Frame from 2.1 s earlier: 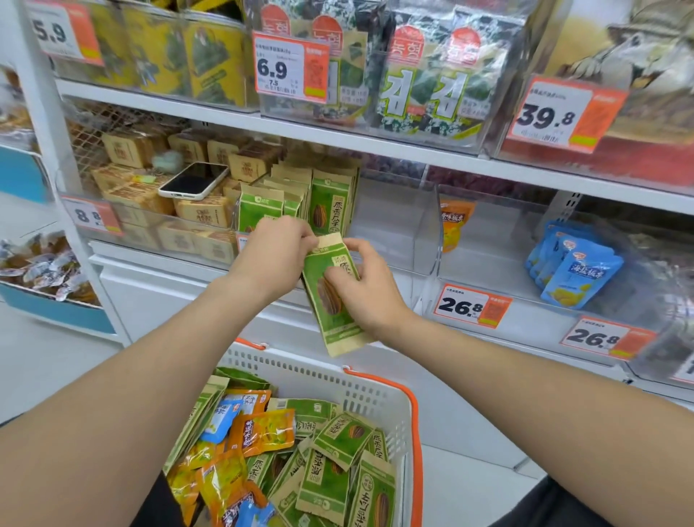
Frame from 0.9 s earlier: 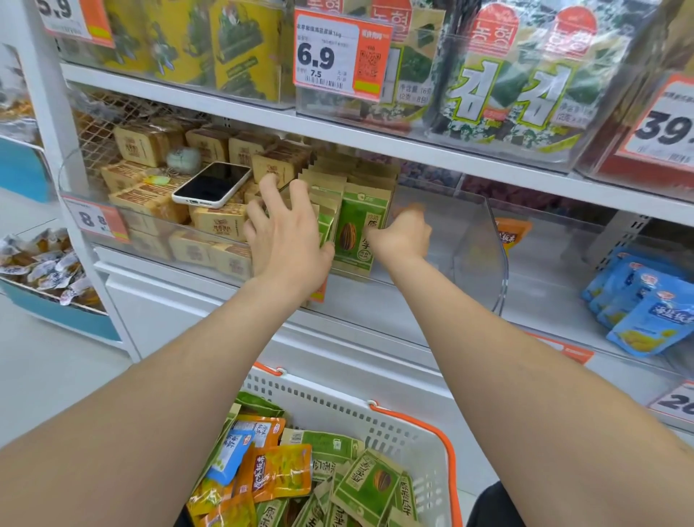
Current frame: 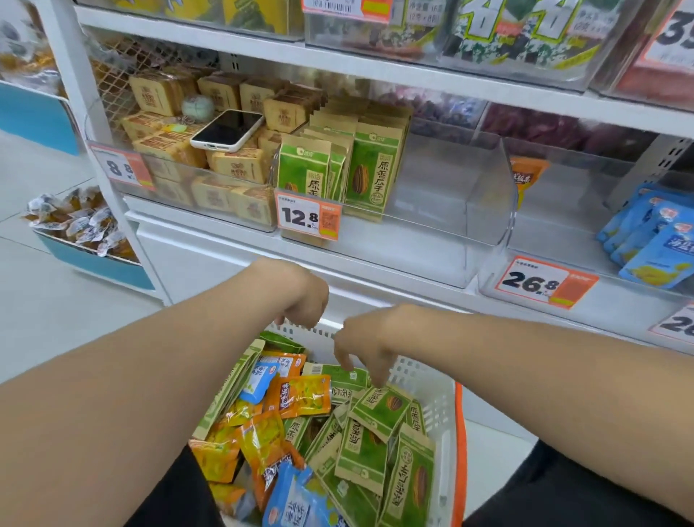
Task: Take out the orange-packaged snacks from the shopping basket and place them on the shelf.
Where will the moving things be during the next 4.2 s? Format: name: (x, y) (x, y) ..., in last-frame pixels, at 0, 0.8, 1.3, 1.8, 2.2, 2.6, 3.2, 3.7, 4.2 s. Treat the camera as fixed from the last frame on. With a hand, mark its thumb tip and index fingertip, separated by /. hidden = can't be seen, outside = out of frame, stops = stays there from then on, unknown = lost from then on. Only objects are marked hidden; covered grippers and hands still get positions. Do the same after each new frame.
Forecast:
green sunflower seed packet: (382, 410) (347, 370) (331, 297) (343, 230) (392, 158) (377, 172) (371, 173) stops
left hand: (311, 316)/(312, 314) (319, 304)/(323, 301) (301, 242)/(304, 251) (312, 154)/(321, 160) (326, 183)/(316, 133) (332, 190)/(327, 134) (330, 194)/(291, 125) (306, 232)/(286, 198) (297, 312)/(290, 308)
right hand: (376, 383)/(346, 363) (315, 377)/(328, 339) (337, 272)/(343, 253) (364, 201)/(348, 197) (414, 128)/(414, 142) (393, 158)/(404, 151) (394, 173)/(404, 168) (332, 294)/(334, 303) (324, 378)/(310, 371)

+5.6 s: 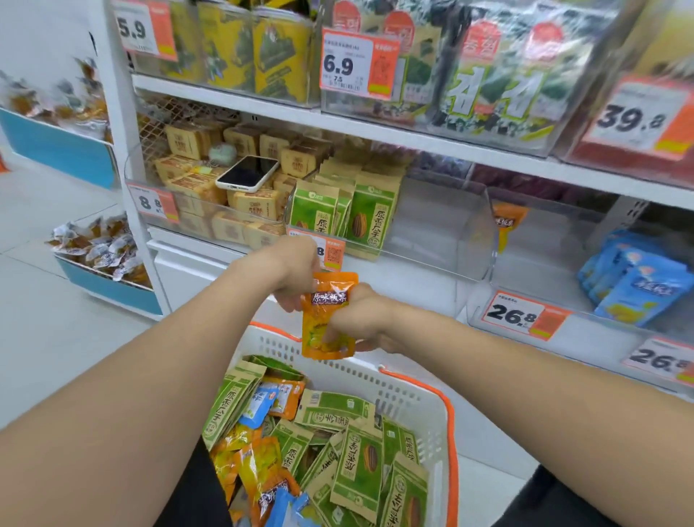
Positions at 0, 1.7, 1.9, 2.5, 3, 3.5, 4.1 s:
orange snack pouch: (329, 315) (502, 243) (500, 244) (505, 234) stops
left hand: (312, 286)/(304, 289) (493, 249)/(474, 267) (494, 251)/(472, 269) (495, 250)/(471, 269) (485, 258)/(471, 268) (406, 333)/(391, 329) (340, 357)/(346, 367)
right hand: (324, 340)/(332, 310) (511, 242)/(528, 233) (503, 240)/(517, 241) (490, 248)/(483, 250) (501, 246)/(496, 250) (441, 288)/(437, 304) (382, 476)/(338, 446)

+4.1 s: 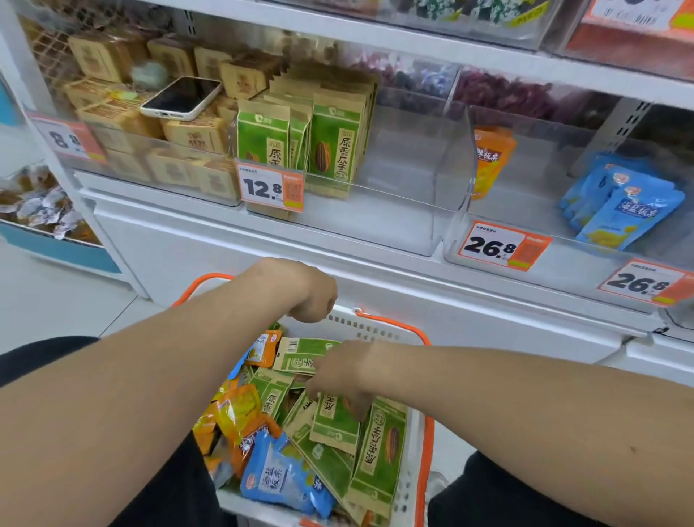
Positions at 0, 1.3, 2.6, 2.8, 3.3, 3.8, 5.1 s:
green sunflower seed packet: (337, 415) (317, 233) (331, 150) stops
green sunflower seed packet: (380, 454) (380, 454) (380, 454) (380, 454) (380, 454) (380, 454) (325, 296)
left hand: (310, 303)/(318, 313) (276, 182)/(290, 203) (286, 186)/(301, 143) (288, 188)/(301, 148) (287, 180)/(276, 174) (300, 332)/(296, 332) (307, 283)/(286, 279)
right hand: (359, 413)/(315, 390) (333, 212)/(325, 211) (342, 155)/(351, 151) (336, 155)/(351, 154) (326, 161)/(324, 151) (348, 375)/(340, 376) (344, 288)/(348, 284)

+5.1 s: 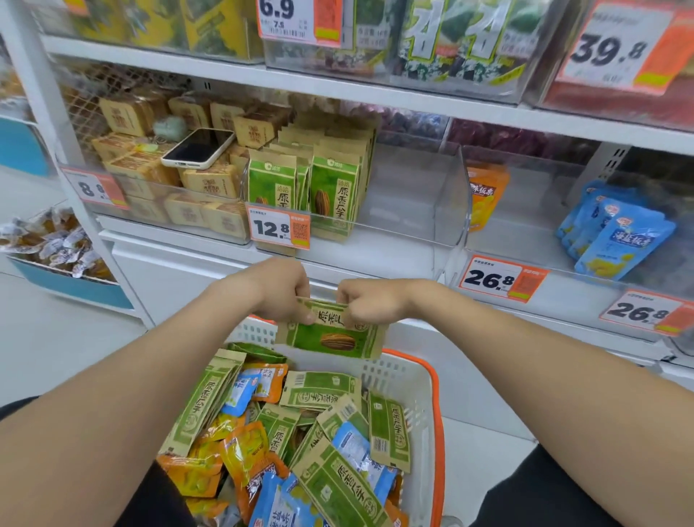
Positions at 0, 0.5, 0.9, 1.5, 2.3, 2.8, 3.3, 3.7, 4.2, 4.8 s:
green sunflower seed packet: (331, 330) (320, 280) (352, 161) (327, 200) (332, 206) stops
orange snack pouch: (245, 452) (245, 452) (245, 452) (245, 452) (245, 452) (245, 452) (251, 466) (246, 381) (289, 272) (351, 223)
left hand: (313, 318)/(293, 314) (309, 187)/(292, 233) (278, 195)/(274, 185) (303, 238)/(284, 209) (270, 314)/(253, 319) (252, 328)/(237, 334) (260, 323)/(253, 333) (243, 318)/(239, 325) (245, 248)/(253, 268) (317, 181)/(330, 205)
right hand: (349, 322)/(353, 318) (311, 230)/(318, 265) (365, 156)/(372, 163) (345, 201)/(354, 205) (307, 294)/(305, 293) (277, 403)/(238, 399) (258, 460)/(241, 433) (262, 367)/(262, 354) (290, 294)/(276, 280) (347, 212)/(372, 203)

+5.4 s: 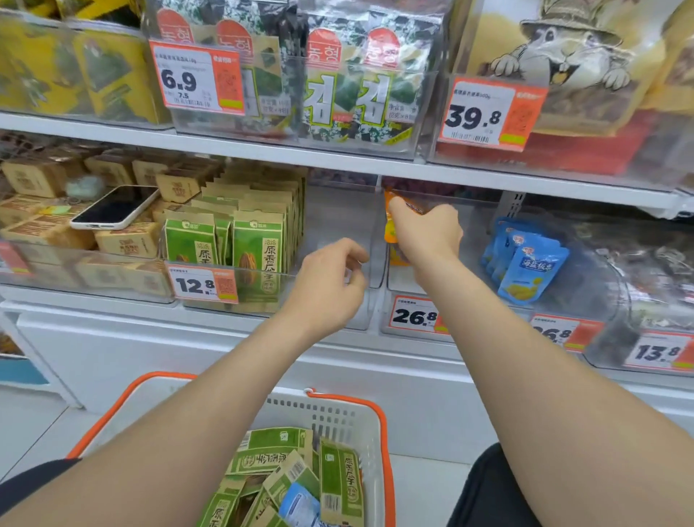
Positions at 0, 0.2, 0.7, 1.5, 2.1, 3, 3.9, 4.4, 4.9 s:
orange snack pouch: (395, 226) (423, 236) (405, 246) (405, 235) (407, 244) stops
green sunflower seed packet: outside outside outside outside outside outside (269, 423) (269, 368) (259, 292)
left hand: (354, 270)/(364, 261) (391, 274)/(382, 264) (393, 272)/(378, 269) (367, 292)/(367, 278) (284, 481)/(287, 446) (230, 469)/(250, 463) (300, 386)/(279, 388) (245, 323)/(268, 335) (208, 276)/(234, 301)
right hand: (394, 195)/(412, 216) (414, 231)/(433, 238) (417, 253)/(430, 238) (403, 246)/(407, 248) (324, 439)/(335, 441) outside (301, 355)/(300, 349) (298, 314)/(294, 323) (269, 291)/(270, 268)

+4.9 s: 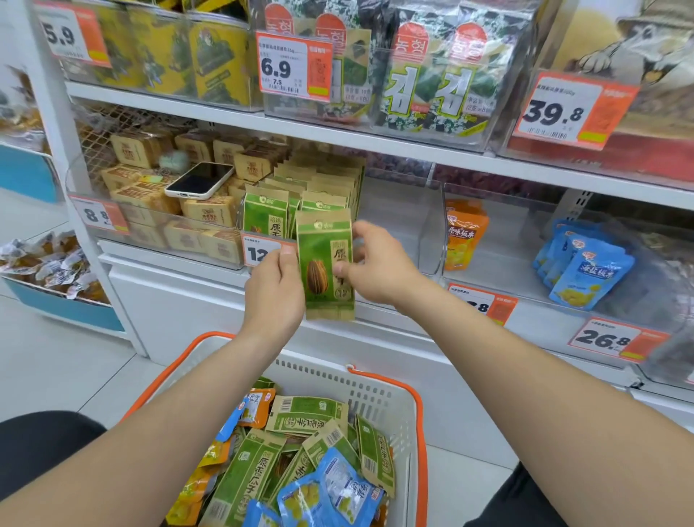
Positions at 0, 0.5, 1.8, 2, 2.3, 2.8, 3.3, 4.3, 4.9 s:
green sunflower seed packet: (326, 265) (325, 234) (314, 239) stops
blue snack pouch: (307, 503) (307, 503) (307, 503) (307, 503) (264, 494) (231, 443) (315, 356) (447, 256) (571, 264)
left hand: (284, 245)/(302, 271) (295, 276)/(289, 238) (221, 390)/(235, 386) (239, 394)/(260, 394) (255, 388)/(275, 388) (256, 454)/(266, 414) (318, 333)/(328, 319) (403, 288)/(402, 271) (484, 308)/(513, 285)
right hand: (334, 266)/(336, 245) (340, 231)/(347, 222) (299, 395)/(296, 399) (323, 444)/(304, 435) (322, 498)/(315, 469) (283, 445)/(282, 422) (311, 295)/(324, 317) (424, 233)/(419, 217) (553, 264)/(536, 237)

